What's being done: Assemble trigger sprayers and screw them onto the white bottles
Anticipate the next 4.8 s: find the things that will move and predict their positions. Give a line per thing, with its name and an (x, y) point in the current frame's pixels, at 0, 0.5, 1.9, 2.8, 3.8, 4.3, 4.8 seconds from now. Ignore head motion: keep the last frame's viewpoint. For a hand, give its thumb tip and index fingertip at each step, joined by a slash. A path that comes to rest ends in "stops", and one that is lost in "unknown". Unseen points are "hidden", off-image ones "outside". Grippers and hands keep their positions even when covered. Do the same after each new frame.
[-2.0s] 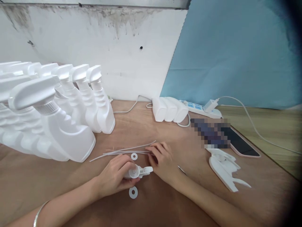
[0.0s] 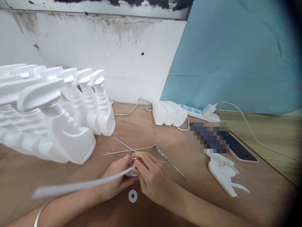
white trigger sprayer head: (133, 171) (134, 171) (135, 163) (135, 156) (134, 158) (134, 158) (139, 156)
thin translucent dip tube: (90, 183) (148, 130) (151, 131) (173, 148) (176, 156) (200, 172) (173, 142)
left hand: (136, 176)/(133, 170) (137, 176)/(132, 171) (136, 165)/(130, 155) (136, 170)/(134, 146) (134, 170)/(137, 148) (131, 166)/(134, 144) (137, 168)/(136, 156)
right hand: (139, 167)/(134, 172) (138, 168)/(137, 170) (140, 170)/(138, 150) (137, 167)/(137, 150) (140, 164)/(143, 157) (135, 178)/(140, 152) (143, 157)/(142, 149)

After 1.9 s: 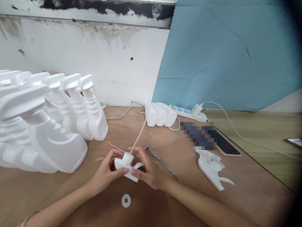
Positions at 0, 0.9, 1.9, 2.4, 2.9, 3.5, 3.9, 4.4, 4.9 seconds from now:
white trigger sprayer head: (127, 166) (127, 159) (126, 161) (126, 161) (131, 158) (129, 159) (129, 159) (131, 158) (129, 161)
thin translucent dip tube: (141, 132) (162, 149) (165, 155) (187, 169) (161, 142) (161, 144) (161, 148) (165, 138) (161, 141)
left hand: (128, 168)/(122, 158) (128, 173)/(125, 149) (126, 173)/(129, 150) (123, 170)/(126, 147) (128, 171)/(128, 159) (126, 170)/(126, 161) (124, 168)/(126, 159) stops
right hand: (131, 172)/(129, 153) (129, 170)/(129, 152) (131, 166)/(135, 159) (127, 182)/(131, 155) (134, 159)/(133, 152) (135, 156)/(135, 157) (134, 155)/(135, 156) (133, 158)/(132, 152) (133, 158)/(130, 154)

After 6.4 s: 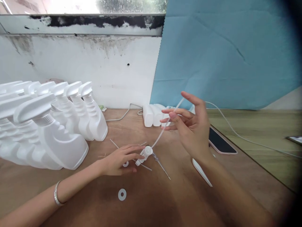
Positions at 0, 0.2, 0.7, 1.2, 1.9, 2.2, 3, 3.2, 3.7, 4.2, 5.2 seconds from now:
white trigger sprayer head: (144, 155) (145, 155) (149, 153) (144, 152) (142, 151) (126, 142) (95, 161) (95, 161) (96, 160) (105, 161) (108, 168)
thin translucent dip tube: (166, 124) (166, 125) (165, 125) (164, 126) (161, 126) (127, 103) (126, 139) (125, 140) (126, 141) hidden hidden
white plastic bottle body: (148, 115) (148, 115) (148, 115) (148, 115) (148, 115) (148, 115) (150, 113) (178, 99) (194, 97) (141, 138) (155, 154)
left hand: (136, 171)/(146, 160) (141, 172)/(147, 161) (152, 151)/(155, 148) (141, 141)/(148, 149) (143, 140)/(142, 152) (127, 126)/(129, 134) (102, 155)/(103, 161) (102, 156)/(103, 161) (102, 156)/(103, 162) (113, 163)/(110, 154) (109, 170)/(115, 162)
right hand: (173, 113)/(183, 93) (173, 113)/(183, 93) (172, 116)/(181, 97) (171, 117)/(180, 98) (166, 122)/(177, 100) (160, 115)/(164, 103) (148, 115)/(155, 106) (193, 86)/(202, 80) (217, 79)/(219, 76) (155, 126)/(156, 122) (161, 162)/(172, 146)

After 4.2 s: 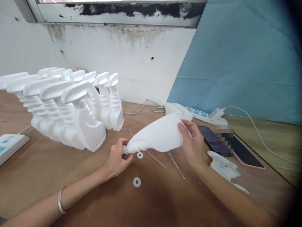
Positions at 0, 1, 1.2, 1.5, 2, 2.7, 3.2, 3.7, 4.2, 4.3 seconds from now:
white trigger sprayer head: (124, 150) (126, 157) (126, 156) (124, 153) (124, 156) (123, 153) (124, 155) (123, 157) (129, 146) (130, 128)
white plastic bottle body: (158, 134) (169, 151) (170, 151) (167, 150) (168, 150) (164, 149) (172, 157) (169, 158) (169, 157) (173, 154)
left hand: (132, 153)/(129, 144) (127, 159)/(132, 152) (130, 159)/(133, 154) (131, 155)/(131, 149) (132, 159)/(131, 152) (130, 156)/(129, 150) (132, 159)/(130, 153) (132, 161)/(131, 155) (137, 153)/(140, 138) (135, 131)/(135, 116)
right hand: (182, 124)/(180, 121) (179, 160)/(192, 147) (180, 159)/(194, 149) (185, 156)/(194, 151) (189, 161)/(194, 146) (194, 160)/(192, 153) (189, 161)/(196, 159) (188, 163)/(190, 150) (190, 153)/(183, 150) (195, 155)/(186, 150)

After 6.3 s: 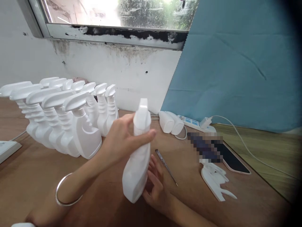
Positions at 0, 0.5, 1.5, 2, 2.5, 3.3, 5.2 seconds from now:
white trigger sprayer head: (143, 115) (112, 105) (103, 105) stops
white plastic bottle body: (137, 167) (107, 139) stops
white bottle with trigger sprayer: (85, 129) (85, 129) (82, 130) hidden hidden (116, 184) (75, 141)
left hand: (154, 130)/(149, 125) (122, 112)/(118, 98) (79, 100)/(71, 98) unknown
right hand: (143, 182)/(148, 171) (125, 191)/(120, 168) (131, 180)/(125, 165) (132, 192)/(126, 177) outside/(117, 174) (116, 226)/(126, 190) (121, 212)/(117, 182)

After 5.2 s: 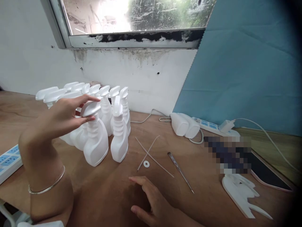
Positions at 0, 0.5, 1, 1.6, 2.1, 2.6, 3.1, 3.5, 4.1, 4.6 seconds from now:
white bottle with trigger sprayer: (96, 139) (103, 129) (108, 126) stops
white trigger sprayer head: (239, 197) (239, 197) (239, 197) (239, 197) (233, 198) (170, 186) (159, 172) (153, 172) stops
white ring gasket: (146, 185) (146, 185) (146, 185) (146, 185) (146, 185) (146, 185) (145, 175) (147, 173) hidden hidden
left hand: (97, 117)/(100, 103) (103, 109)/(103, 101) (118, 107)/(117, 91) (156, 198)/(163, 172) (155, 183)/(162, 162) (147, 182)/(157, 162) (146, 174)/(145, 172) (144, 166)/(146, 172) (145, 168)/(148, 170) (147, 166)/(146, 168)
right hand: (136, 211)/(130, 181) (138, 200)/(131, 182) (142, 190)/(135, 178) (195, 168)/(200, 158) (229, 210)/(244, 196) (175, 196)/(172, 183) (169, 180)/(161, 172) (164, 186)/(154, 176) (160, 188)/(150, 176) (157, 191)/(148, 175)

